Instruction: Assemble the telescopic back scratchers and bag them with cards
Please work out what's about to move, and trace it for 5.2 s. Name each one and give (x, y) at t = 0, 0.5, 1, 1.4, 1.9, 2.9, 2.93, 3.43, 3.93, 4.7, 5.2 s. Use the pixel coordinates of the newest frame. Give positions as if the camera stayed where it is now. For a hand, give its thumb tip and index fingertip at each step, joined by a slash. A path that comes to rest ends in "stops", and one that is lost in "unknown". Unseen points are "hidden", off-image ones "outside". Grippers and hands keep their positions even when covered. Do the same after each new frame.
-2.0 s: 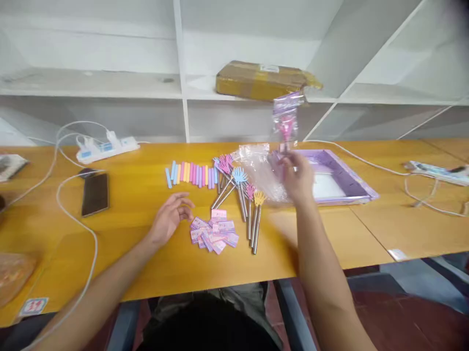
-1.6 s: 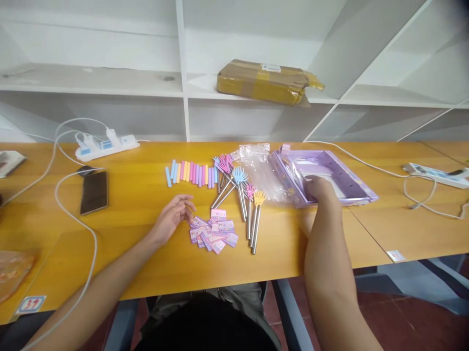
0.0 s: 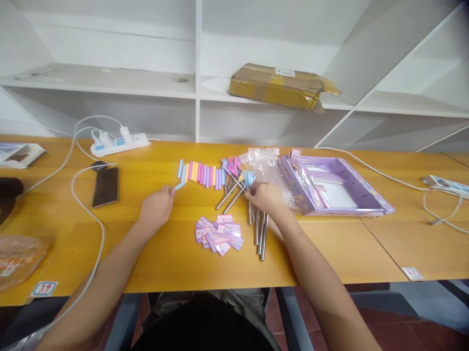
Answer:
light blue handle sleeve: (178, 186) (207, 208) (206, 207) (204, 206) (201, 210) (187, 208) (187, 208) (190, 214) (196, 212) (164, 255) (153, 255)
blue telescopic back scratcher: (254, 199) (253, 189) (243, 191) (242, 192) (240, 196) (220, 202) (220, 202) (216, 209) (221, 207) (212, 253) (230, 252)
left hand: (175, 191)/(170, 195) (203, 213)/(196, 221) (201, 212)/(195, 219) (200, 211)/(201, 213) (203, 214)/(204, 214) (184, 210)/(187, 200) (184, 211)/(187, 200) (188, 216)/(191, 207) (195, 219)/(200, 208) (194, 248)/(196, 249) (115, 237)/(121, 241)
right hand: (248, 190)/(253, 195) (264, 173)/(257, 185) (252, 182)/(247, 189) (250, 184)/(245, 192) (246, 191)/(237, 199) (239, 192)/(238, 198) (238, 193)/(237, 199) (229, 201)/(228, 207) (230, 201)/(230, 199) (222, 247)/(223, 250) (342, 245)/(320, 237)

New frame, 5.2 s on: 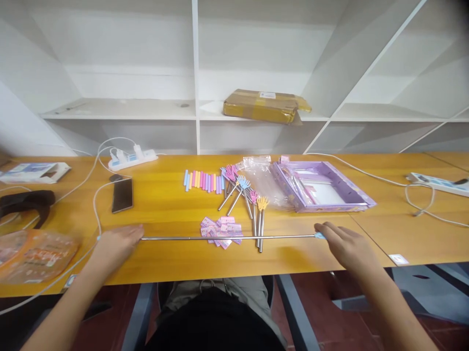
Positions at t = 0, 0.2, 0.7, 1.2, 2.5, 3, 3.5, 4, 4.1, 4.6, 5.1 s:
light blue handle sleeve: (168, 243) (164, 243) (154, 243) (169, 250) (193, 243) (152, 246) (163, 251) (213, 262) (212, 255) (190, 253) (208, 254)
blue telescopic back scratcher: (231, 238) (233, 238) (250, 245) (248, 242) (227, 241) (255, 246) (257, 247) (262, 258) (258, 248) (239, 252) (231, 254)
left hand: (136, 232)/(140, 237) (147, 236)/(147, 239) (156, 244)/(157, 241) (171, 252)/(173, 246) (196, 245)/(194, 241) (153, 250)/(152, 247) (165, 252)/(165, 250) (220, 262)/(220, 266) (214, 257)/(215, 258) (191, 254)/(191, 251) (213, 258)/(212, 257)
right hand: (328, 233)/(310, 228) (333, 242)/(317, 231) (341, 247)/(338, 241) (317, 232)/(315, 227) (264, 244)/(247, 235) (346, 249)/(336, 240) (336, 242)/(336, 239) (230, 261)/(223, 259) (237, 258)/(228, 250) (282, 246)/(274, 236) (255, 254)/(242, 242)

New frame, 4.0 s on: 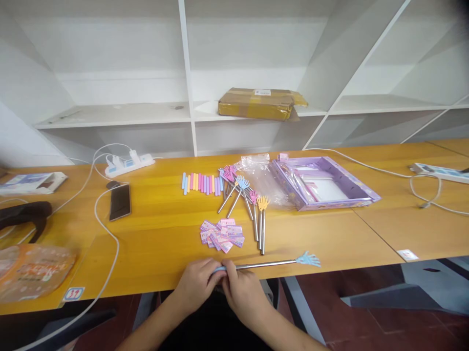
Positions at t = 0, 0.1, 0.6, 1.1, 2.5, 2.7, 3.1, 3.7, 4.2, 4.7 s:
light blue handle sleeve: (214, 270) (213, 263) (190, 263) (209, 262) (151, 257) (157, 259) (178, 258) (211, 215) (195, 207) (201, 212)
blue telescopic back scratcher: (265, 264) (260, 253) (241, 259) (232, 260) (260, 249) (266, 252) (250, 246) (222, 201) (202, 193) (209, 197)
left hand: (221, 271)/(222, 274) (215, 266)/(216, 265) (190, 264)/(191, 260) (214, 266)/(213, 265) (149, 260)/(146, 260) (155, 261)/(154, 259) (176, 261)/(176, 258) (213, 218)/(210, 228) (198, 209)/(200, 212) (203, 214)/(204, 218)
right hand: (232, 268)/(225, 266) (239, 265)/(230, 256) (285, 250)/(277, 240) (258, 259)/(244, 248) (358, 251)/(351, 242) (355, 249)/(354, 249) (304, 235)/(307, 233) (249, 187)/(248, 182) (271, 189)/(281, 186) (272, 191)/(280, 187)

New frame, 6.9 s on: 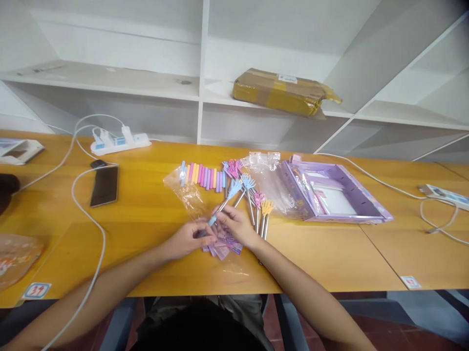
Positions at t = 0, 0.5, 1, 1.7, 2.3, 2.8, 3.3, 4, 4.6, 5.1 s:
light blue handle sleeve: (210, 223) hidden hidden hidden hidden hidden hidden (209, 217) (208, 211) (203, 221)
blue telescopic back scratcher: (224, 203) (228, 207) (226, 209) (225, 211) (225, 211) (220, 214) (218, 216) (183, 210) (187, 202) (185, 204)
clear plastic bag: (205, 216) (158, 184) (156, 182) (160, 184) (157, 179) (158, 185) (167, 184) (155, 201) (167, 192) (184, 202)
left hand: (216, 238)/(212, 244) (182, 193)/(183, 197) (181, 192)/(180, 197) (181, 191)/(181, 198) (191, 200)/(187, 201) (196, 206)/(192, 202) (204, 217)/(202, 209) (209, 223)/(206, 217) (185, 197)/(186, 199) (207, 219)/(209, 222)
right hand: (216, 212)/(214, 214) (233, 212)/(234, 221) (229, 213)/(231, 224) (228, 214)/(233, 225) (228, 214)/(231, 222) (222, 217)/(229, 227) (220, 221)/(229, 231) (218, 224)/(219, 228) (221, 220)/(221, 227) (212, 239)/(222, 230)

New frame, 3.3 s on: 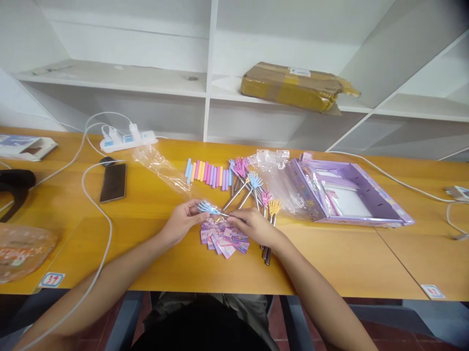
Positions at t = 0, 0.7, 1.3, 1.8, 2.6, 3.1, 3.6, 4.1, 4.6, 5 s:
light blue handle sleeve: hidden (215, 215) (214, 209) (209, 218) (209, 217) (209, 218) (213, 221) (214, 223) (217, 258) (214, 291)
blue telescopic back scratcher: (224, 214) (189, 207) (193, 199) (190, 202) (193, 197) (194, 198) (196, 201) (198, 200) (227, 225) (218, 256)
clear plastic bag: (173, 181) (161, 198) (173, 189) (190, 200) (192, 197) (192, 195) (194, 199) (197, 199) (226, 231) (217, 259)
left hand: (210, 215)/(208, 207) (215, 220)/(212, 215) (191, 195)/(192, 196) (213, 217)/(215, 220) (215, 221)/(213, 217) (219, 232)/(215, 222) (221, 234)/(221, 228) (220, 236)/(220, 229) (218, 279)/(225, 268) (214, 221)/(214, 210)
right hand: (226, 219)/(235, 230) (224, 222)/(225, 226) (227, 218)/(226, 225) (218, 237)/(228, 228) (224, 230)/(223, 229) (221, 228)/(222, 217) (219, 228)/(227, 232) (221, 226)/(227, 237) (228, 216)/(227, 215) (216, 248)/(217, 250)

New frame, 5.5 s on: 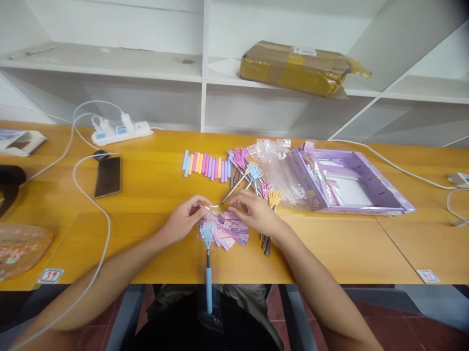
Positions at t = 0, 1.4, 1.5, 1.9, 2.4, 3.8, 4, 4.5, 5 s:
light blue handle sleeve: (209, 291) (201, 307) stops
blue telescopic back scratcher: (208, 256) (205, 274) (206, 274) (207, 274) (209, 275) (210, 273) (211, 273) (210, 274) (206, 273)
clear plastic bag: (209, 264) (205, 273) (206, 273) (207, 273) (209, 274) (210, 272) (211, 272) (210, 273) (206, 272)
pink and purple card: (230, 214) (222, 207) (221, 207) (217, 212) (217, 214) (223, 214) (220, 218) (218, 227) (216, 222)
left hand: (209, 208)/(209, 206) (212, 214)/(211, 214) (213, 216)/(213, 214) (206, 211)/(216, 210) (207, 212)/(217, 210) (198, 210)/(221, 209) (199, 212)/(222, 209) (200, 213)/(220, 206) (217, 229)/(220, 200)
right hand: (229, 209)/(229, 209) (227, 210)/(230, 206) (227, 209)/(230, 206) (226, 212)/(222, 208) (227, 212)/(218, 209) (232, 212)/(225, 208) (229, 215)/(221, 213) (228, 221)/(218, 221) (226, 214)/(222, 208)

